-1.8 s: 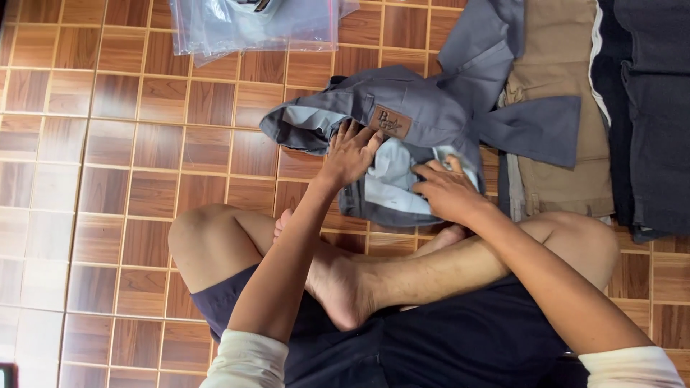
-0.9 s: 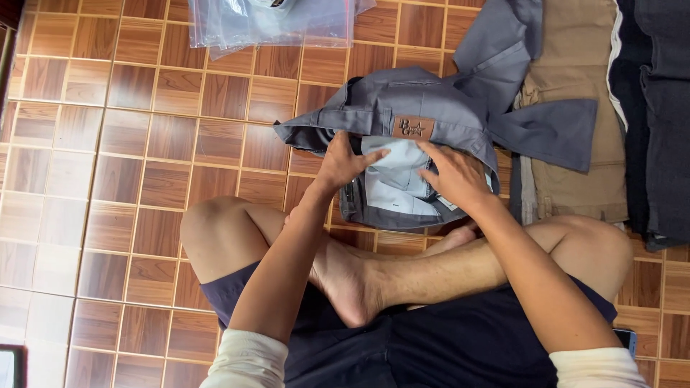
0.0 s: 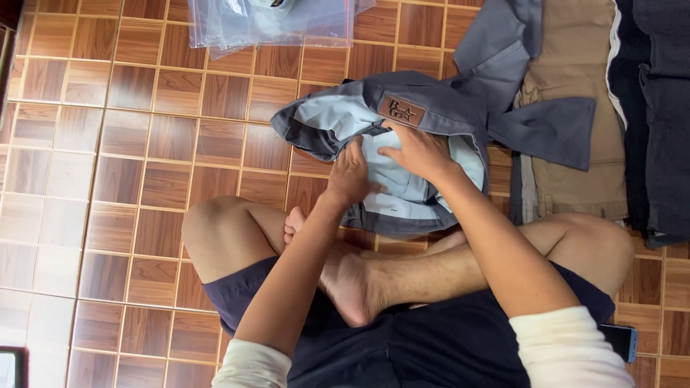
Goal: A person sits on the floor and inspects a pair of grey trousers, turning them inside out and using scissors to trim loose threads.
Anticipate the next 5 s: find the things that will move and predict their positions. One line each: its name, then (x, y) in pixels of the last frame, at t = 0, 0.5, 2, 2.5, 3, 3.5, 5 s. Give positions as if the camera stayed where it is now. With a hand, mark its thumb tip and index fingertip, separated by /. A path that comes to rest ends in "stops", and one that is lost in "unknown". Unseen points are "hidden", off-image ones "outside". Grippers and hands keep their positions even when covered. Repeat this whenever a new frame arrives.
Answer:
grey trousers: (433, 116) (434, 117) (438, 118) (428, 121) (428, 124) (440, 133) (439, 130)
left hand: (381, 188)/(362, 138) (372, 206)/(389, 160) (389, 221)/(402, 184) (393, 226)/(403, 171) (386, 175)/(383, 160) (409, 185)/(413, 178) (415, 177)/(413, 171)
right hand: (381, 149)/(385, 126) (393, 129)/(409, 129) (411, 125)/(426, 129) (382, 137)/(392, 142) (415, 160)/(411, 162) (438, 178)/(431, 174) (423, 170)/(420, 170)

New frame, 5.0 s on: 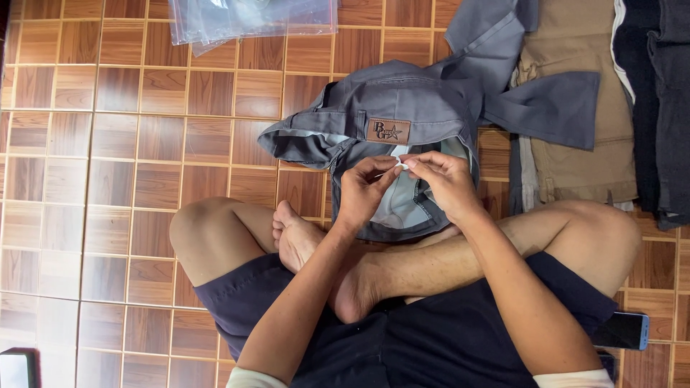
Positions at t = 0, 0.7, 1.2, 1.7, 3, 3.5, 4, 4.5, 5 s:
right hand: (407, 161)/(405, 161) (410, 162)/(408, 162) (412, 162)/(411, 155) (404, 169)/(405, 155) (405, 167)/(401, 162) (405, 168)/(400, 165) (405, 169)/(401, 164) (411, 174)/(407, 161) (628, 270)/(627, 258)

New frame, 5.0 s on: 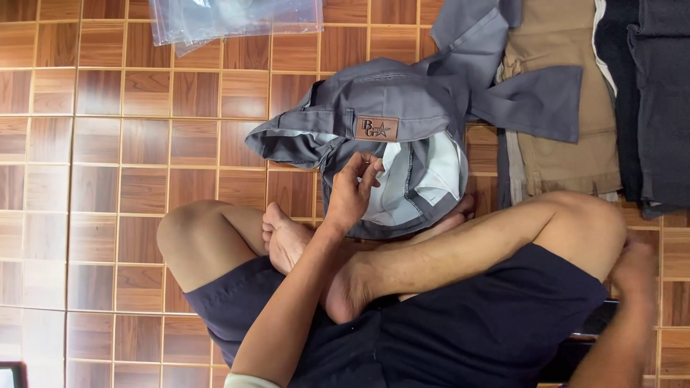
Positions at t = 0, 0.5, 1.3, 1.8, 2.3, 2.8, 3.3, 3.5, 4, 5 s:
black-handled scissors: hidden hidden (575, 184) (415, 174) (421, 179) (421, 184) (416, 183) (415, 184) (465, 170) (423, 148)
left hand: (379, 166)/(378, 167) (379, 167)/(378, 164) (381, 173)/(381, 164) (379, 175)/(378, 174) (377, 174)/(378, 174) (380, 174)/(380, 176) (384, 177)/(382, 178) (384, 179)/(380, 180) (263, 164)/(235, 132) (375, 152)/(375, 150)
right hand: (619, 256)/(618, 244) (635, 242)/(637, 237) (555, 210)/(600, 185) (426, 193)/(450, 191) (435, 200)/(456, 194) (440, 207)/(455, 197) (433, 201)/(449, 192) (426, 199)/(442, 190) (466, 181)/(467, 169) (408, 170)/(418, 150)

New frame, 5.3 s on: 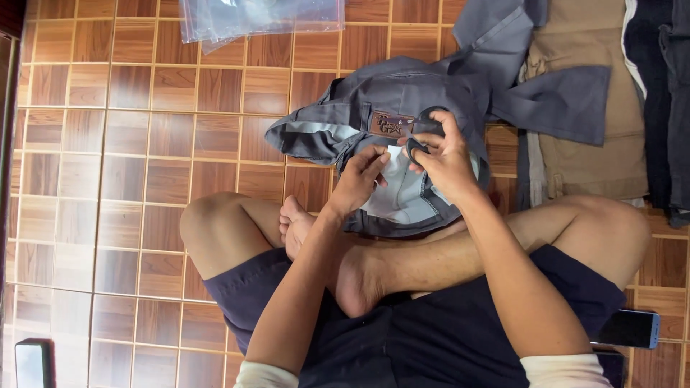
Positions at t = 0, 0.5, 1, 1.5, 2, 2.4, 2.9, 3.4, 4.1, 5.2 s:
black-handled scissors: (415, 131) (415, 126) (414, 127) (418, 123) (412, 127) (408, 131) (435, 156) (424, 179) (414, 177) (415, 177)
left hand: (385, 154)/(393, 157) (388, 155)/(386, 147) (390, 153)/(386, 143) (390, 153)/(390, 150) (398, 156)/(395, 151) (404, 158)/(402, 152) (399, 155)/(396, 151) stops
right hand: (408, 150)/(428, 120) (405, 146)/(426, 120) (406, 148)/(426, 124) (406, 146)/(427, 126) (408, 148)/(423, 128) (405, 151)/(419, 133) (433, 182)/(448, 158) (416, 202)/(430, 193) (411, 199)/(420, 192) (413, 197)/(426, 194)

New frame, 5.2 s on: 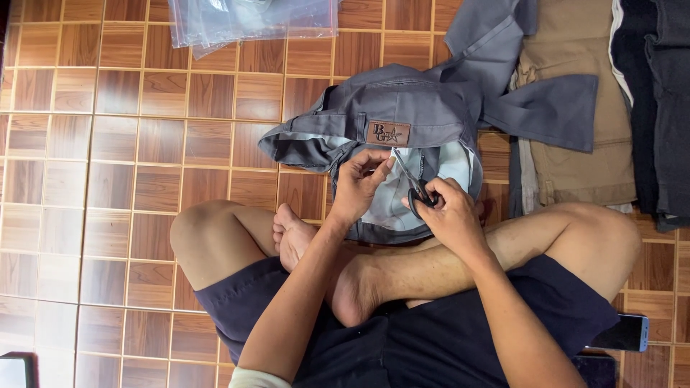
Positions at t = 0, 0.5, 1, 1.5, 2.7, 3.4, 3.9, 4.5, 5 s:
grey trousers: (420, 120) (421, 119) (418, 120) (418, 124) (422, 116) (417, 89) (397, 89) (382, 124) (409, 138)
black-handled scissors: (413, 183) (413, 184) (430, 176) (673, 194) hidden hidden hidden hidden hidden
left hand: (394, 164)/(393, 159) (393, 163)/(392, 157) (396, 167)/(393, 157) (376, 168)/(366, 160) (380, 181)/(363, 143) (388, 187)/(392, 193) (273, 55)/(247, 9) (289, 147)/(281, 136) (287, 137)/(282, 111)
right hand: (412, 204)/(424, 200) (413, 203)/(429, 202) (431, 199)/(435, 189) (656, 210)/(681, 209) (502, 172)/(515, 125) (501, 2)/(494, 0) (416, 272)/(399, 275) (471, 125)/(452, 95) (511, 188)/(508, 159)

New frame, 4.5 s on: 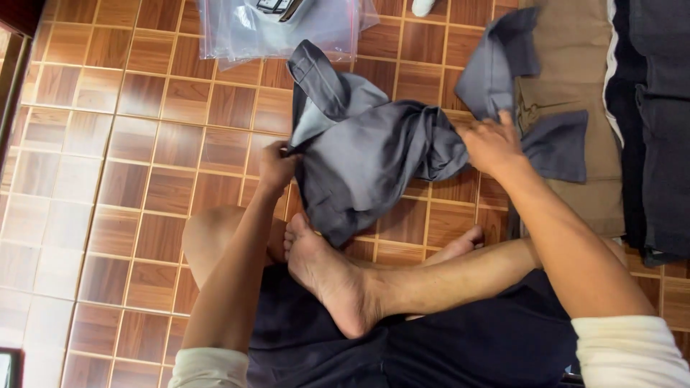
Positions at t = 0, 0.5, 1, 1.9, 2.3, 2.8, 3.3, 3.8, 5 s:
grey trousers: (394, 145) (423, 161) (419, 143) (434, 153) (443, 142) (422, 150) (428, 149) (432, 143) (416, 137)
left hand: (301, 158)/(294, 146) (306, 148)/(303, 123) (283, 126)/(281, 100) (430, 245)/(438, 222) (402, 247)/(427, 200) (403, 258)/(402, 219) (356, 198)/(346, 148) (371, 176)/(350, 141) (354, 187)/(369, 173)
right hand: (476, 155)/(461, 125) (513, 216)/(512, 190) (512, 129)/(511, 116) (383, 187)/(372, 150) (520, 84)/(524, 95) (429, 101)/(443, 83) (422, 187)/(423, 190) (391, 141)/(403, 104) (401, 154)/(388, 122)

